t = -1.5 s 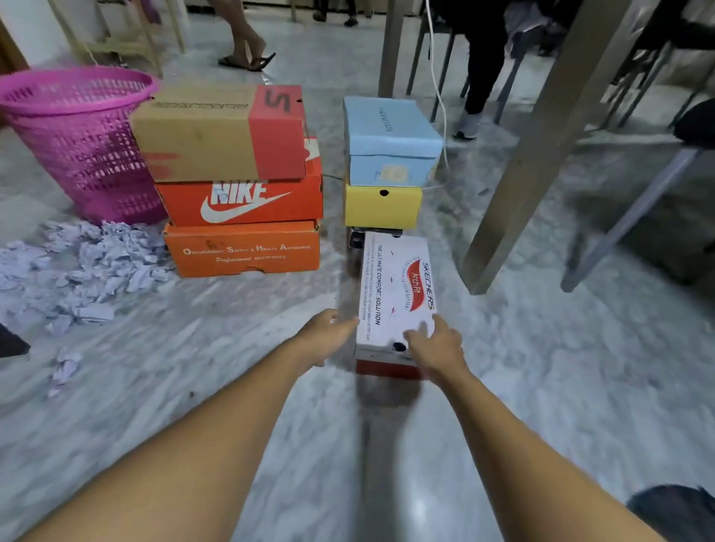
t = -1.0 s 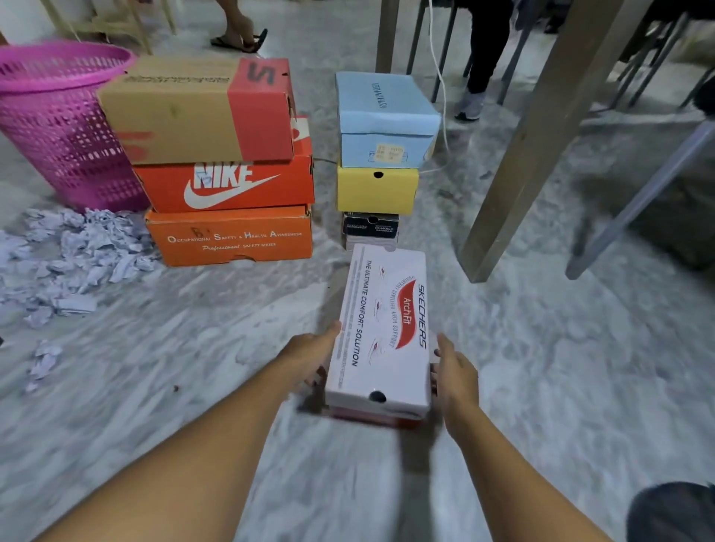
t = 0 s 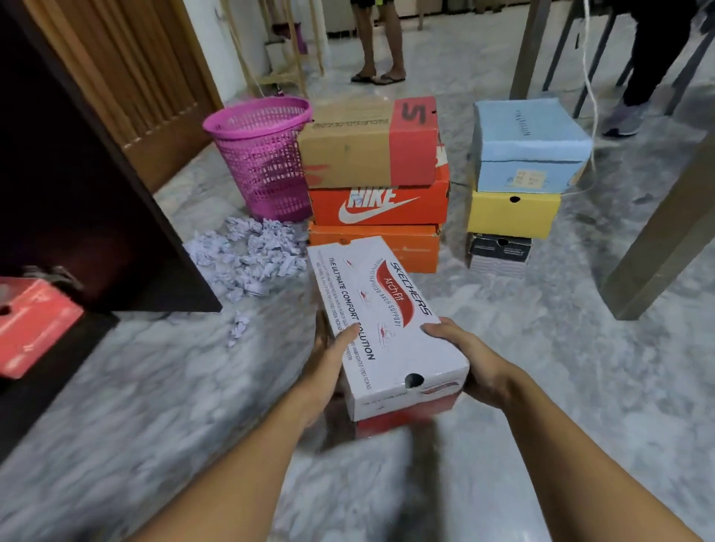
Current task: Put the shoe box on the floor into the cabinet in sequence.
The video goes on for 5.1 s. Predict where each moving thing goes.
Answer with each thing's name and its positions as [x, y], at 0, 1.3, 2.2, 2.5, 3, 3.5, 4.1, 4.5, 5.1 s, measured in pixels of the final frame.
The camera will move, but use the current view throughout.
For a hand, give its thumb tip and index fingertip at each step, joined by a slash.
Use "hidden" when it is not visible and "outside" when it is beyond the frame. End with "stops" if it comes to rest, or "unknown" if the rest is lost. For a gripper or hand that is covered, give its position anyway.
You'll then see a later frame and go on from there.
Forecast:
white and red Skechers shoe box: [385, 330] outside outside outside outside outside stops
red Nike shoe box: [380, 201] [380, 201] [380, 201] [380, 201] [380, 201] [380, 201] [380, 201] [380, 201] [382, 231]
orange Dr. OSHA shoe box: [391, 246] [391, 246] [391, 246] [391, 246] [391, 246] [391, 246] [391, 246] [391, 246] [379, 275]
left hand: [357, 329]/[351, 312] outside outside outside outside [163, 235]/[169, 240] [312, 146]/[306, 152] [296, 151]/[312, 169] [309, 197]/[323, 204]
right hand: [424, 327]/[418, 324] outside outside outside outside [192, 254]/[192, 248] [388, 162]/[394, 161] [455, 178]/[449, 190] [441, 209]/[438, 211]

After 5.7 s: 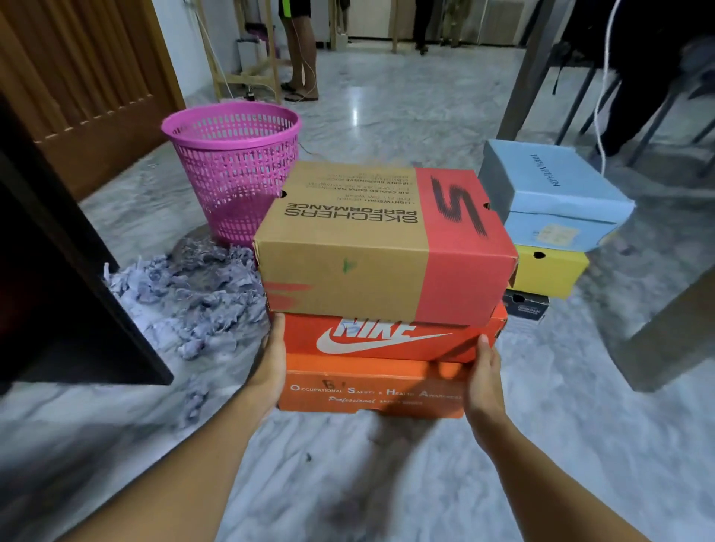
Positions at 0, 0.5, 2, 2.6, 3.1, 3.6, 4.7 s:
tan and red Skechers shoe box: [385, 240] [375, 277] [173, 348] hidden hidden hidden hidden
red Nike shoe box: [385, 335] [371, 385] [371, 385] [371, 385] hidden hidden hidden
orange Dr. OSHA shoe box: [372, 388] [369, 453] stops
left hand: [279, 312]/[305, 321] [246, 371]/[258, 380] outside unknown
right hand: [485, 335]/[474, 335] [533, 386]/[514, 382] [411, 253]/[400, 290] unknown

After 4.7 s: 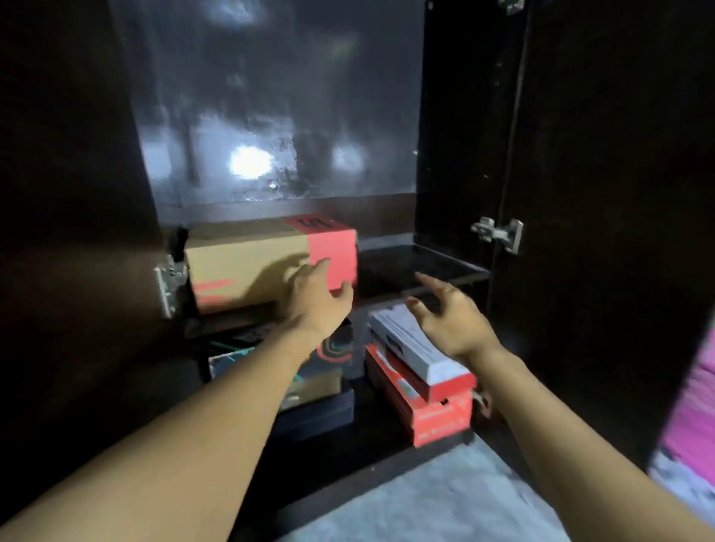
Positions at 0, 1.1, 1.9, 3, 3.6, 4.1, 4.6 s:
red Nike shoe box: hidden outside outside [592, 401] [385, 172] [302, 191] [267, 188]
left hand: [348, 280]/[328, 262] outside outside [378, 271]/[392, 295] [229, 117]/[249, 162] [217, 152]/[185, 157] [235, 213]/[209, 153]
right hand: [409, 298]/[416, 270] outside unknown

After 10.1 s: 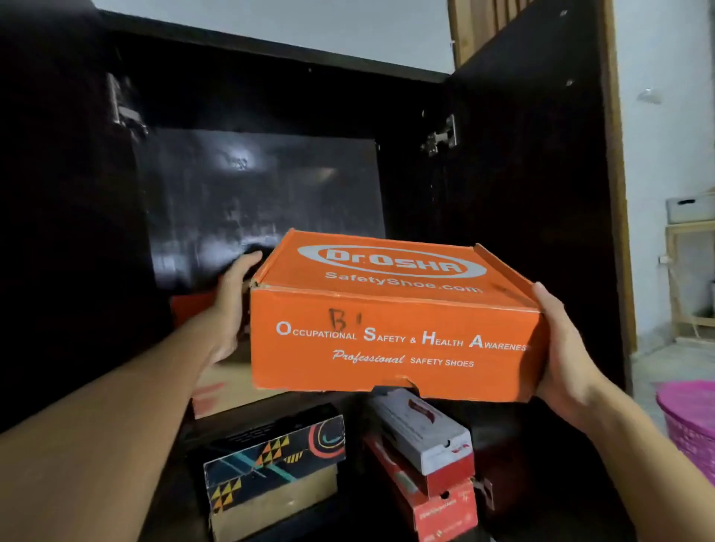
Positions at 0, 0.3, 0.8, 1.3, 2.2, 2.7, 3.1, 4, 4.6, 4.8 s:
orange Dr. OSHA shoe box: [397, 316] [329, 251] [267, 245] [256, 247] [257, 260] stops
left hand: [267, 255]/[284, 288] [206, 194]/[263, 233] [206, 220]/[170, 213] [244, 263]/[228, 225] [313, 293]/[304, 285] [560, 415]/[554, 408] outside unknown
right hand: [538, 284]/[496, 293] [438, 213]/[419, 245] [333, 224]/[351, 230] [277, 267]/[292, 233] [353, 298]/[356, 279] [587, 436]/[590, 412] outside unknown

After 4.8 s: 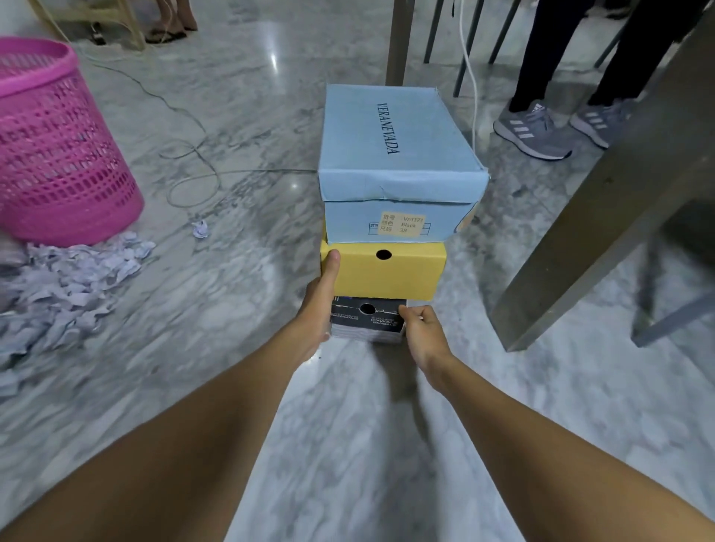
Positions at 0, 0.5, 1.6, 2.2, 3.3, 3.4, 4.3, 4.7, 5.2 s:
light blue Veranevada shoe box: [399, 163] [377, 227] [336, 305] outside hidden hidden hidden hidden hidden
yellow shoe box: [384, 268] [355, 372] outside outside hidden hidden hidden hidden hidden
small black shoe box: [368, 317] [332, 423] [298, 529] [298, 529] hidden hidden hidden hidden hidden
left hand: [339, 243]/[338, 264] [275, 338]/[318, 357] [242, 266]/[289, 292] outside unknown
right hand: [404, 306]/[404, 318] [384, 400]/[389, 417] [429, 307]/[411, 327] [162, 334]/[117, 357] unknown

